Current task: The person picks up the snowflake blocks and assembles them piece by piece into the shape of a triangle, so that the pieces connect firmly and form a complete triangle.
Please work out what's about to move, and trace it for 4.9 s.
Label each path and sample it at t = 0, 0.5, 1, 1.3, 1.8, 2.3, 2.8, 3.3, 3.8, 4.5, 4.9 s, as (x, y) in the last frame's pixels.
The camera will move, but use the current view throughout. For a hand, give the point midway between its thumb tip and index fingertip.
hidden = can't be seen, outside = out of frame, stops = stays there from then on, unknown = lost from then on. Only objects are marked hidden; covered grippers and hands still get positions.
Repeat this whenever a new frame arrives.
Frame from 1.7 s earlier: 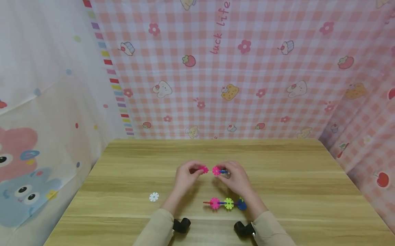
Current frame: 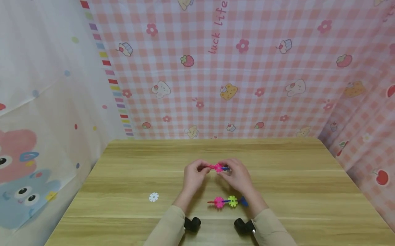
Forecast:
white snowflake block: (154, 197) (154, 197) (154, 197) (154, 197) (154, 197) (154, 197) (154, 197) (153, 198) (151, 190) (186, 175) (204, 170)
left hand: (209, 165) (209, 165) (201, 167) (186, 171) (161, 177) (155, 187) (156, 193) (156, 195) (153, 187) (187, 173) (204, 169)

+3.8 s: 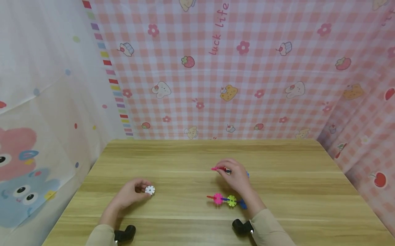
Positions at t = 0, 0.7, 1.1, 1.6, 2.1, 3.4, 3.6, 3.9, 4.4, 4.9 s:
pink snowflake block: (215, 169) (215, 170) (215, 171) (215, 171) (216, 169) (225, 162) stops
white snowflake block: (150, 190) (186, 176) (204, 171) (209, 171) (210, 168) (220, 160) stops
multicolored snowflake block chain: (231, 201) (231, 201) (232, 201) (233, 201) (233, 204) (231, 201) (226, 197) (217, 192) (212, 186) (216, 188)
left hand: (153, 187) (186, 174) (203, 170) (208, 170) (208, 166) (214, 188) (211, 180) (209, 169) (213, 162) (217, 164)
right hand: (214, 167) (214, 168) (214, 169) (214, 168) (215, 167) (224, 160) (223, 161) (220, 160) (220, 155) (221, 156)

